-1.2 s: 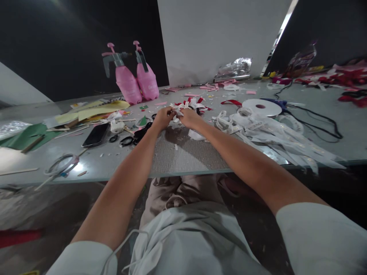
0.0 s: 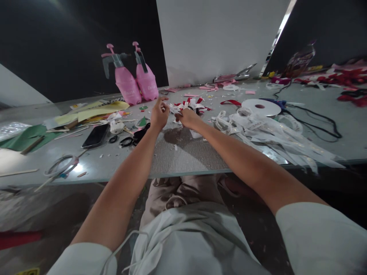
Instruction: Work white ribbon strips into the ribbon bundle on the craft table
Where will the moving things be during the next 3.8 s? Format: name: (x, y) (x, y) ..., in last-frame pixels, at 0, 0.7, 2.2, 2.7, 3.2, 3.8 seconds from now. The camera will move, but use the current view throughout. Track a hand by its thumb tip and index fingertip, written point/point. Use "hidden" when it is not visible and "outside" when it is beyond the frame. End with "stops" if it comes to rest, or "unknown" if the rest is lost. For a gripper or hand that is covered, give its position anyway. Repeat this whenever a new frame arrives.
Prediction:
white ribbon strip: (173, 112) (176, 118) (176, 116) (176, 114) (179, 117) (179, 117)
left hand: (169, 105)/(170, 99) (179, 112)/(178, 113) (176, 116)/(179, 116) (176, 112)/(177, 111) (180, 115)/(177, 114) (178, 116)/(177, 116)

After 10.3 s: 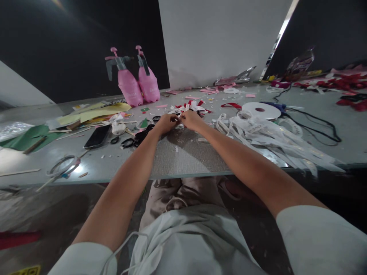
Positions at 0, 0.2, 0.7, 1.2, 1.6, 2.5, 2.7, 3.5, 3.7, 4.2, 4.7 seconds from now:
right hand: (180, 118)/(180, 122) (180, 119)/(179, 123) (181, 123)/(179, 125) (181, 123)/(179, 125) (181, 124)/(179, 125) stops

